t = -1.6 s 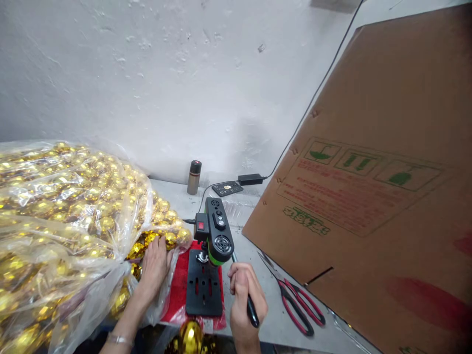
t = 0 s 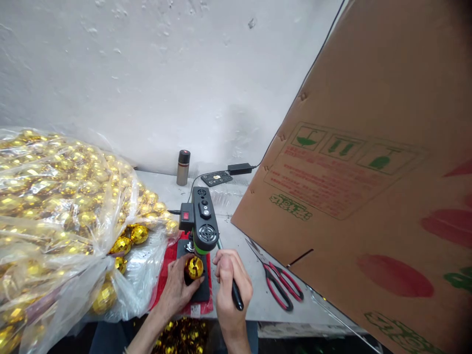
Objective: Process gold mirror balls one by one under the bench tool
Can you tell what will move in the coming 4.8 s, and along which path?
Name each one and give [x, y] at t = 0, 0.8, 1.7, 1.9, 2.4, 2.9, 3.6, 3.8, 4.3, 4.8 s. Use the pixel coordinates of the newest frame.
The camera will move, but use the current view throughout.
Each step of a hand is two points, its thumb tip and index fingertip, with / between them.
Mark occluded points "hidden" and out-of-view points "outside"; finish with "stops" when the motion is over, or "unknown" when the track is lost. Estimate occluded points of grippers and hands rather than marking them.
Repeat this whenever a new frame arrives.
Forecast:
bench drill press lever with black grip: [235, 291] [228, 302] [227, 302] [227, 302] [232, 299] [232, 291] [235, 290] [235, 291] [235, 292] [228, 303]
gold mirror ball: [194, 268] [192, 264] [191, 264] [190, 264] [190, 267] [174, 332] hidden hidden hidden hidden
gold mirror ball: [139, 234] [139, 234] [139, 234] [139, 234] [139, 234] [135, 234] [173, 256] [185, 262] [194, 266] [193, 267]
left hand: [199, 275]/[194, 258] [199, 277]/[193, 262] [199, 277]/[194, 261] [199, 278]/[194, 260] [198, 279]/[193, 259] [148, 241]/[147, 233] [177, 251]/[174, 246] [190, 262]/[183, 251] [197, 276]/[192, 259] [198, 278]/[193, 263]
right hand: [227, 257]/[212, 273] [221, 274]/[209, 285] [223, 272]/[211, 287] [223, 274]/[210, 288] [222, 266]/[212, 279] [225, 258]/[214, 279] [225, 257]/[215, 277] [224, 257]/[214, 273] [225, 259]/[214, 274] [221, 273]/[209, 284]

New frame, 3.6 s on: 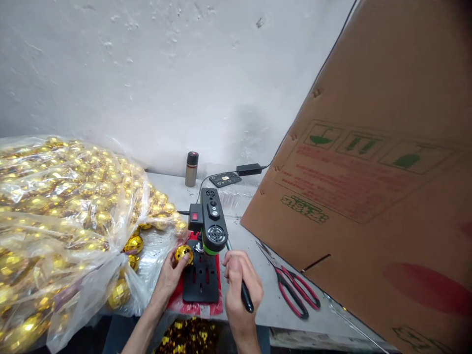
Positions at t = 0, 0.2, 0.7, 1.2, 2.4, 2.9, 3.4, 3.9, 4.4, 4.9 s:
bench drill press lever with black grip: [245, 293] [246, 294] [245, 294] [238, 305] [237, 304] [238, 303] [220, 298] [243, 289] [241, 294] [243, 290]
gold mirror ball: [183, 256] [194, 262] [203, 267] [203, 267] [200, 266] [197, 266] [193, 270] [182, 313] hidden hidden
gold mirror ball: hidden hidden hidden hidden [181, 228] [181, 228] [181, 228] [181, 228] [180, 231] [185, 266]
left hand: [187, 251]/[183, 247] [199, 263]/[192, 252] [206, 278]/[201, 260] [207, 280]/[202, 264] [207, 280]/[203, 260] [207, 279]/[205, 259] [208, 277]/[205, 258] [179, 261]/[183, 247] [186, 235]/[184, 225] [189, 258]/[188, 257]
right hand: [235, 259]/[224, 278] [233, 259]/[223, 274] [234, 261]/[223, 275] [230, 276]/[218, 285] [232, 275]/[221, 291] [232, 275]/[221, 289] [221, 281]/[213, 285] [233, 254]/[221, 274] stops

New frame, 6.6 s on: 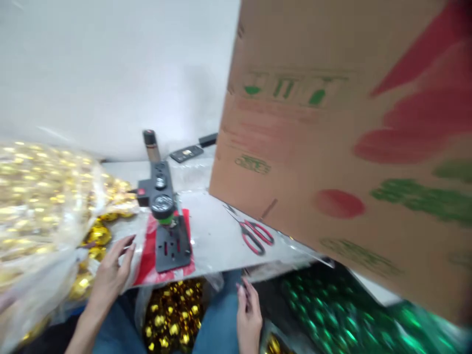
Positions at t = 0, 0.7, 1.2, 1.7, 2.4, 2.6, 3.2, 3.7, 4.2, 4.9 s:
bench drill press lever with black grip: [177, 218] [177, 218] [181, 236] [178, 238] [179, 239] [177, 242] [183, 255] [186, 257] [186, 258] [184, 251]
gold mirror ball: hidden [120, 215] [125, 239] [153, 240] [164, 238] [164, 239] [164, 237] [162, 237] [160, 237] [157, 238]
left hand: [133, 245]/[134, 238] [136, 215]/[137, 213] [140, 233]/[141, 237] [169, 239]/[164, 232] [179, 247]/[173, 232] [180, 247]/[175, 232] [180, 249]/[176, 237] [180, 249]/[176, 235] stops
right hand: [240, 291]/[240, 283] [189, 234]/[202, 220] [179, 231]/[178, 216] [178, 232]/[169, 222] [178, 233]/[168, 223] [175, 232]/[168, 242] [185, 241]/[177, 253] [184, 244]/[178, 256] [186, 245]/[180, 256] unknown

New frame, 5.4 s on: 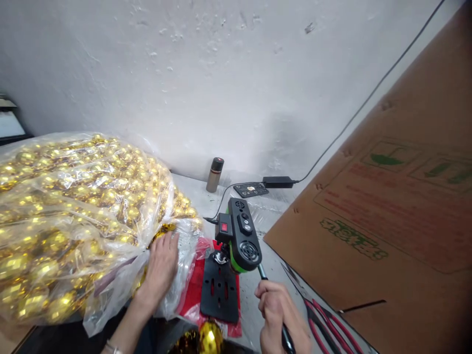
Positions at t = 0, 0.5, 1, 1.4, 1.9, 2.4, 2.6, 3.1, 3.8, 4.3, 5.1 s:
bench drill press lever with black grip: [283, 332] [287, 330] [290, 329] [294, 323] [293, 329] [272, 341] [273, 344] [271, 344] [270, 340] [259, 333] [281, 334]
gold mirror ball: [175, 246] [191, 252] [212, 272] [219, 280] [222, 283] [224, 283] [224, 283] [224, 283] [224, 283] [223, 284] hidden
left hand: [173, 253]/[179, 240] [193, 243]/[193, 245] [214, 272]/[207, 260] [219, 287]/[213, 266] [221, 296]/[222, 272] [224, 294]/[222, 276] [224, 295]/[223, 275] [223, 296]/[222, 277] [225, 296]/[224, 273] [225, 295]/[224, 272] [172, 229]/[179, 223]
right hand: [268, 295]/[259, 317] [271, 291]/[259, 311] [275, 289]/[262, 310] [277, 282]/[264, 305] [276, 287]/[262, 306] [266, 309]/[251, 320] [265, 311]/[248, 319] [264, 313]/[247, 321] [263, 309]/[248, 319] [261, 313]/[246, 323] [270, 295]/[258, 321]

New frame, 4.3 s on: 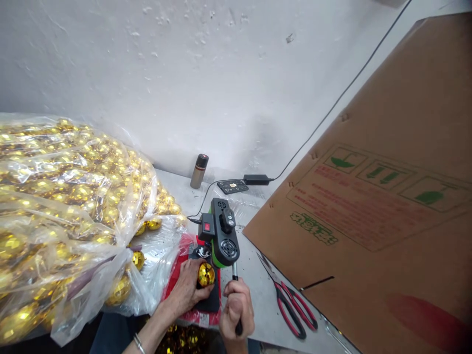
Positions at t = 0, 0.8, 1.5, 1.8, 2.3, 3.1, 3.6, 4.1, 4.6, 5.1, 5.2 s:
bench drill press lever with black grip: [238, 316] [257, 313] [270, 301] [268, 306] [265, 310] [267, 310] [250, 322] [248, 323] [248, 319] [241, 316] [240, 316]
gold mirror ball: hidden [153, 219] [191, 261] [197, 269] [198, 272] [203, 275] stops
left hand: [206, 285]/[207, 263] [155, 226]/[162, 219] [193, 256]/[191, 253] [201, 275]/[195, 257] [201, 280]/[198, 260] [205, 284]/[203, 264] [207, 286]/[205, 267] [206, 286]/[205, 267] [205, 285]/[204, 264] [205, 283]/[202, 268] [205, 283]/[201, 270]
right hand: [240, 298]/[226, 309] [249, 281]/[238, 305] [259, 266]/[247, 295] [256, 271]/[241, 292] [254, 276]/[243, 296] [255, 275]/[244, 294] [245, 295]/[230, 306] stops

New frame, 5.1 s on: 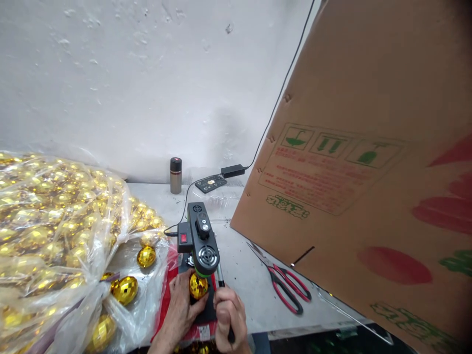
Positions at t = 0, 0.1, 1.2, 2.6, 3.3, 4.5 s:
bench drill press lever with black grip: [232, 322] [231, 322] [247, 315] [239, 326] [238, 326] [246, 309]
gold mirror ball: [146, 257] [146, 257] [158, 259] [199, 283] [198, 284] [198, 304]
left hand: [201, 291]/[196, 276] [201, 291]/[196, 278] [163, 253]/[157, 249] [203, 292]/[196, 271] [203, 294]/[198, 275] [185, 298]/[178, 266]

